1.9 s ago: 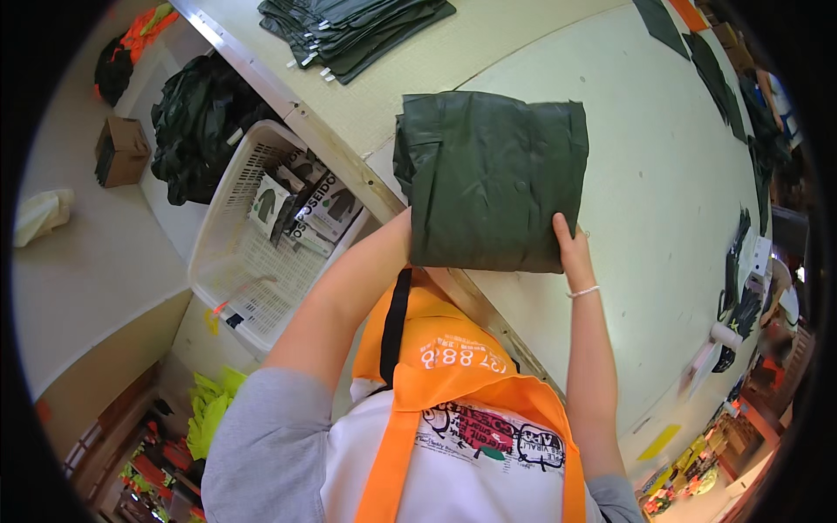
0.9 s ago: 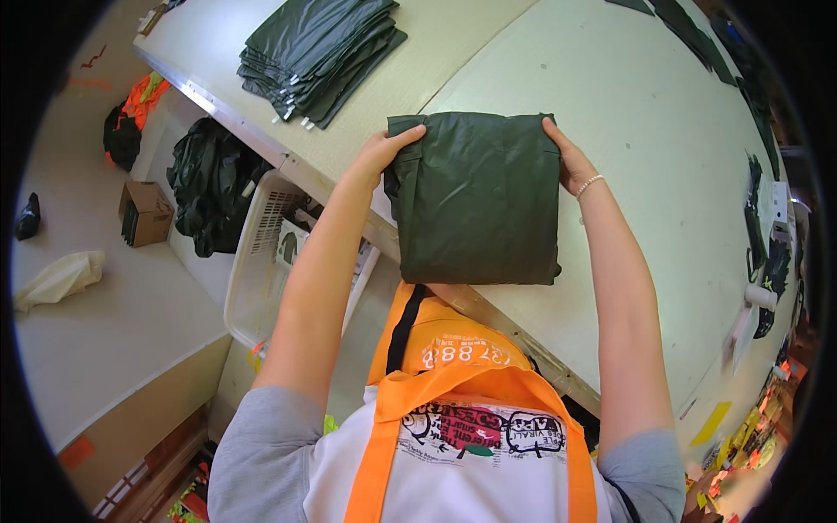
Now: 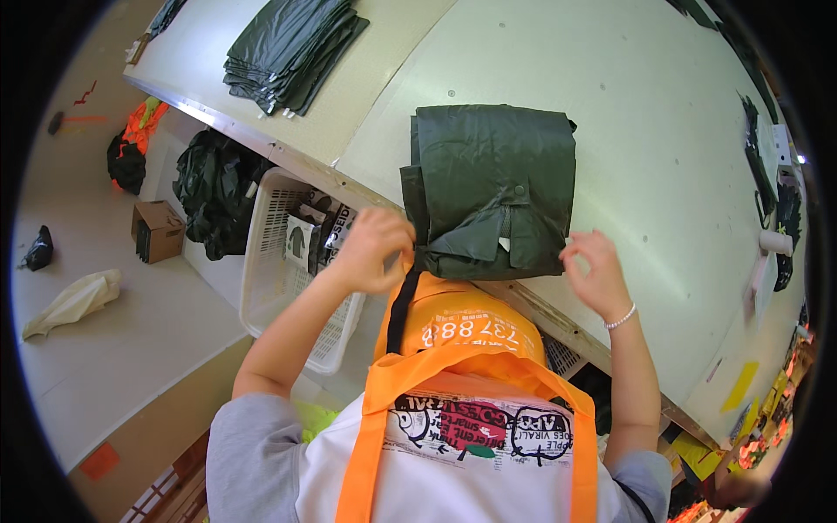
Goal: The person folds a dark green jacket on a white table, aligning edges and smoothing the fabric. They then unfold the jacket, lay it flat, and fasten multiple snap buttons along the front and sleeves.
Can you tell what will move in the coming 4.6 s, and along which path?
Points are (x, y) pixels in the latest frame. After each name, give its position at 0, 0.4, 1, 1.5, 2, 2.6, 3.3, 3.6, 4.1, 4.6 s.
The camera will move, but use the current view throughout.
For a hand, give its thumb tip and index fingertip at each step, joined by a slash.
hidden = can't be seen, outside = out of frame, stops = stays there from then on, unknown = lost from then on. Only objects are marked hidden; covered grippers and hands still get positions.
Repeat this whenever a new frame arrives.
folded dark green jacket: (492, 191) (492, 191) (484, 232) (447, 123) (416, 83) (580, 202) (463, 240) (503, 225) (521, 226) (490, 247)
dark green packaging pouch with printed front: (285, 39) (285, 39) (285, 39) (285, 39) (285, 39) (458, 113) (512, 148) (504, 122) (489, 132) (442, 148)
left hand: (403, 252)/(410, 240) (466, 201)/(443, 153) (444, 278)/(420, 251) (456, 197)/(435, 169) (348, 78)/(348, 75) (462, 192)/(468, 169) (485, 174)/(479, 173) (437, 150)/(437, 147) (473, 244)/(464, 240) (527, 194)/(525, 186)
right hand: (568, 253)/(566, 246) (510, 195)/(520, 159) (518, 234)/(569, 209) (430, 184)/(445, 128) (457, 142)/(435, 104) (576, 258)/(589, 237) (494, 302)/(491, 260) (518, 258)/(525, 236) (518, 218)/(529, 201) (477, 240)/(478, 213)

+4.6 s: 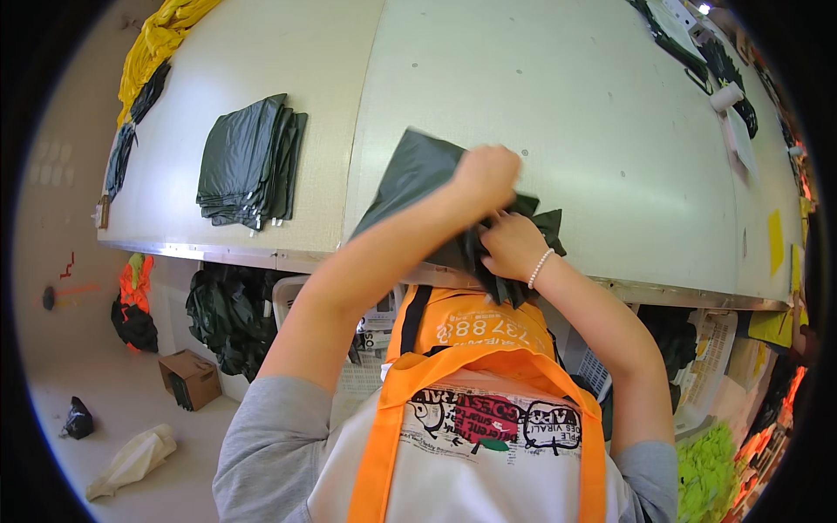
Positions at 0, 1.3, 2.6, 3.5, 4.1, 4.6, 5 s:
folded dark green jacket: (504, 248) (475, 215) (461, 226) (505, 158) (519, 144) (539, 171) (544, 186)
dark green packaging pouch with printed front: (425, 190) (497, 140) (479, 147) (496, 112) (502, 107) (504, 129) (506, 139)
left hand: (510, 193)/(505, 187) (480, 219)/(492, 209) (490, 225)/(494, 218) (493, 195)/(531, 159) (523, 180)/(561, 145) (533, 200)/(560, 162) (520, 201)/(551, 170)
right hand: (490, 252)/(479, 230) (500, 186)/(501, 176) (458, 139)/(463, 132) (506, 200)/(504, 184) (497, 174)/(493, 175) (509, 201)/(500, 201) (530, 232)/(532, 224)

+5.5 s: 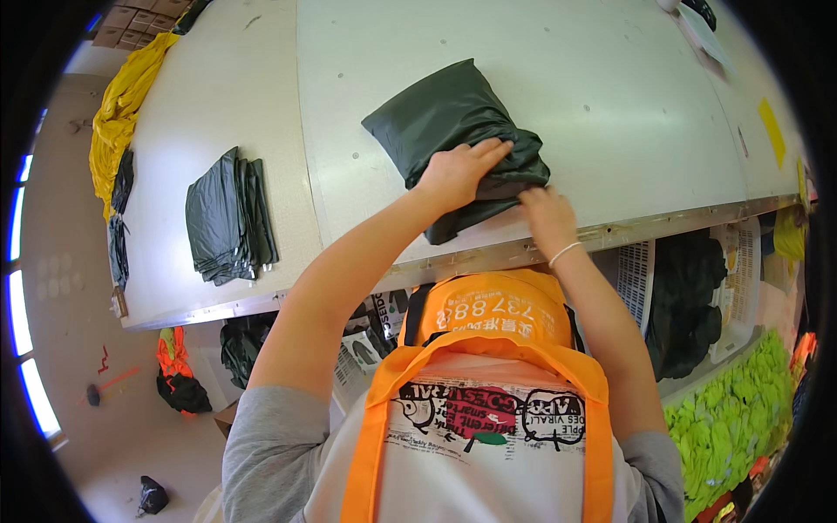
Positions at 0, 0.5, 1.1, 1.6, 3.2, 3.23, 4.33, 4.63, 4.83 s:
folded dark green jacket: (507, 163) (523, 184) (529, 178) (537, 170) hidden hidden hidden hidden hidden
dark green packaging pouch with printed front: (445, 124) (467, 136) (474, 138) (481, 144) (501, 185) (501, 184) (496, 193) stops
left hand: (475, 177)/(508, 147) (513, 180)/(532, 167) (500, 241)/(500, 176) (513, 227)/(520, 202) (564, 211)/(573, 186) (563, 207)/(574, 187) (519, 150)/(512, 119) stops
right hand: (523, 210)/(526, 201) (519, 243)/(514, 232) (504, 239)/(505, 232) (519, 244)/(518, 240) (578, 220)/(587, 196) (582, 219)/(596, 193) (536, 167)/(537, 162) (536, 150)/(533, 150) (531, 125)/(527, 120)

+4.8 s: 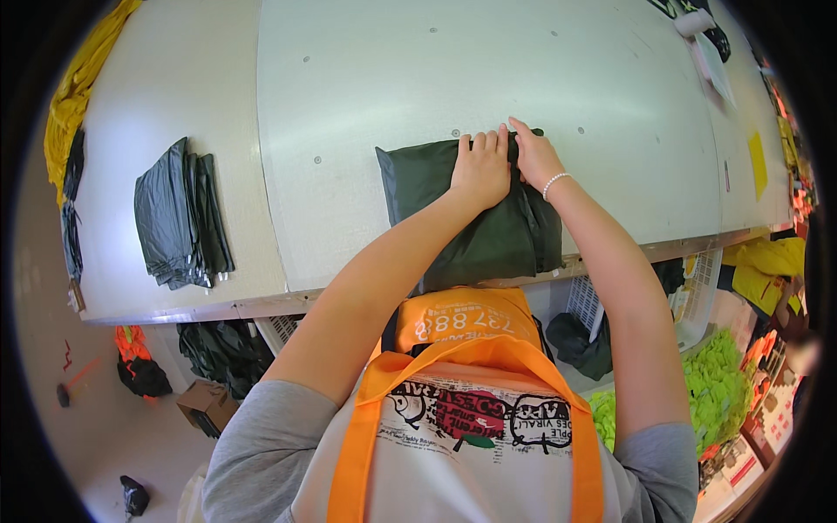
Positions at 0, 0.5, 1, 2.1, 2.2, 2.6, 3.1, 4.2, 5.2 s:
dark green packaging pouch with printed front: (473, 212) (474, 213) (467, 209) (464, 214) (467, 215) (470, 206) (474, 204) (482, 194) (351, 314)
left hand: (506, 164)/(503, 128) (497, 132)/(489, 139) (526, 154)/(487, 141) (528, 162)/(486, 148) (527, 160)/(485, 148) (530, 158)/(489, 149) (528, 154)/(489, 147) (538, 269)/(531, 241) (392, 382)/(387, 383)
right hand: (517, 140)/(512, 132) (513, 140)/(509, 140) (534, 224)/(562, 194) (528, 204)/(560, 172) (538, 224)/(566, 191) (522, 250)/(523, 246) (525, 181)/(527, 180) (578, 226)/(554, 230) (357, 320)/(348, 293)

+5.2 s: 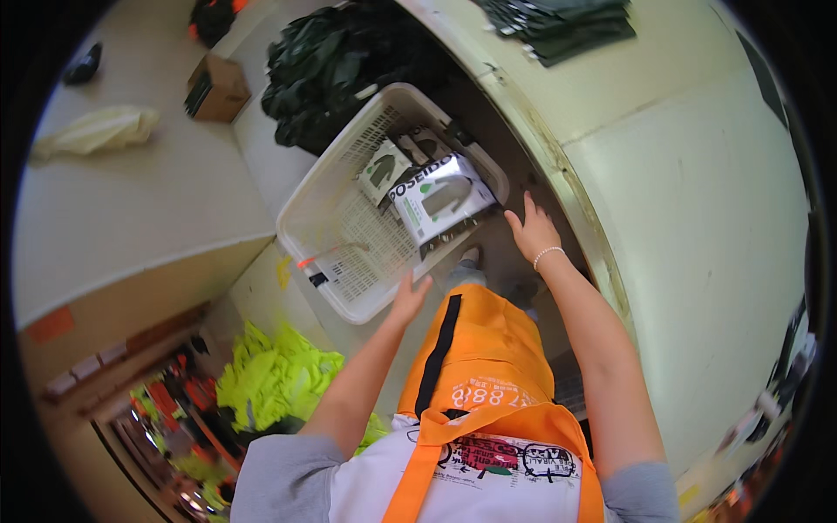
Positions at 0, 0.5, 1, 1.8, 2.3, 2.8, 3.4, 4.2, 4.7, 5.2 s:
dark green hooded jacket: hidden hidden (535, 436) (571, 484) (547, 513) outside outside outside outside hidden
left hand: (426, 277)/(407, 269) (549, 304)/(559, 295) (639, 428)/(662, 421) (636, 429)/(659, 427) (581, 486)/(617, 476) outside outside (692, 488)/(712, 471) unknown
right hand: (510, 215)/(529, 195) (535, 393)/(535, 392) (530, 435)/(527, 435) outside/(572, 521) unknown

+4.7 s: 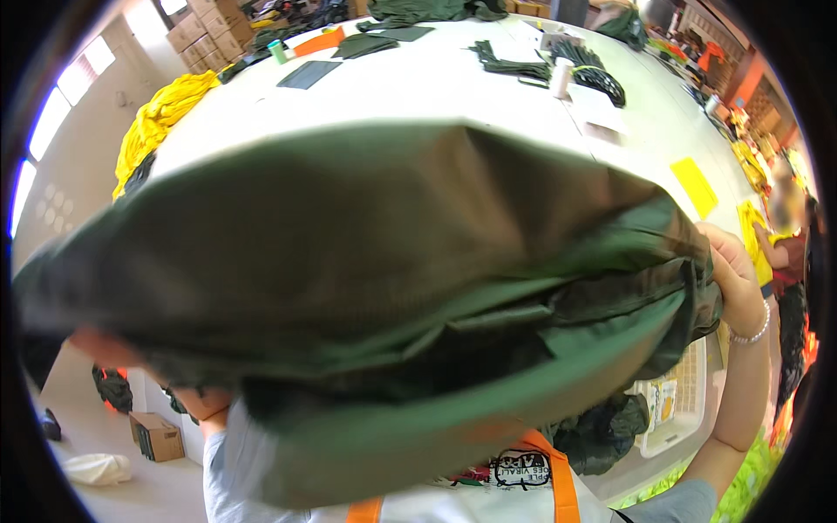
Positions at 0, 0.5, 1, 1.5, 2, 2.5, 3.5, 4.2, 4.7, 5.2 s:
dark green hooded jacket: (392, 288) (342, 109) (432, 174) (420, 192) (411, 198) (420, 198) (412, 176) (426, 186) (413, 204) (410, 176)
left hand: (115, 257)/(108, 235) (93, 137)/(95, 129) (328, 126)/(322, 134) (342, 150)/(334, 151) (402, 198)/(442, 204) (427, 183)/(436, 184) (421, 163)/(429, 167) (356, 168)/(350, 168) (428, 208)/(422, 199) (419, 202)/(424, 191)
right hand: (706, 250)/(680, 240) (689, 52)/(691, 39) (491, 114)/(497, 104) (467, 144)/(475, 144) (504, 157)/(493, 160) (514, 171)/(505, 178) (421, 192)/(420, 203) (501, 178)/(504, 181) (497, 162)/(500, 171) (515, 127)/(514, 135)

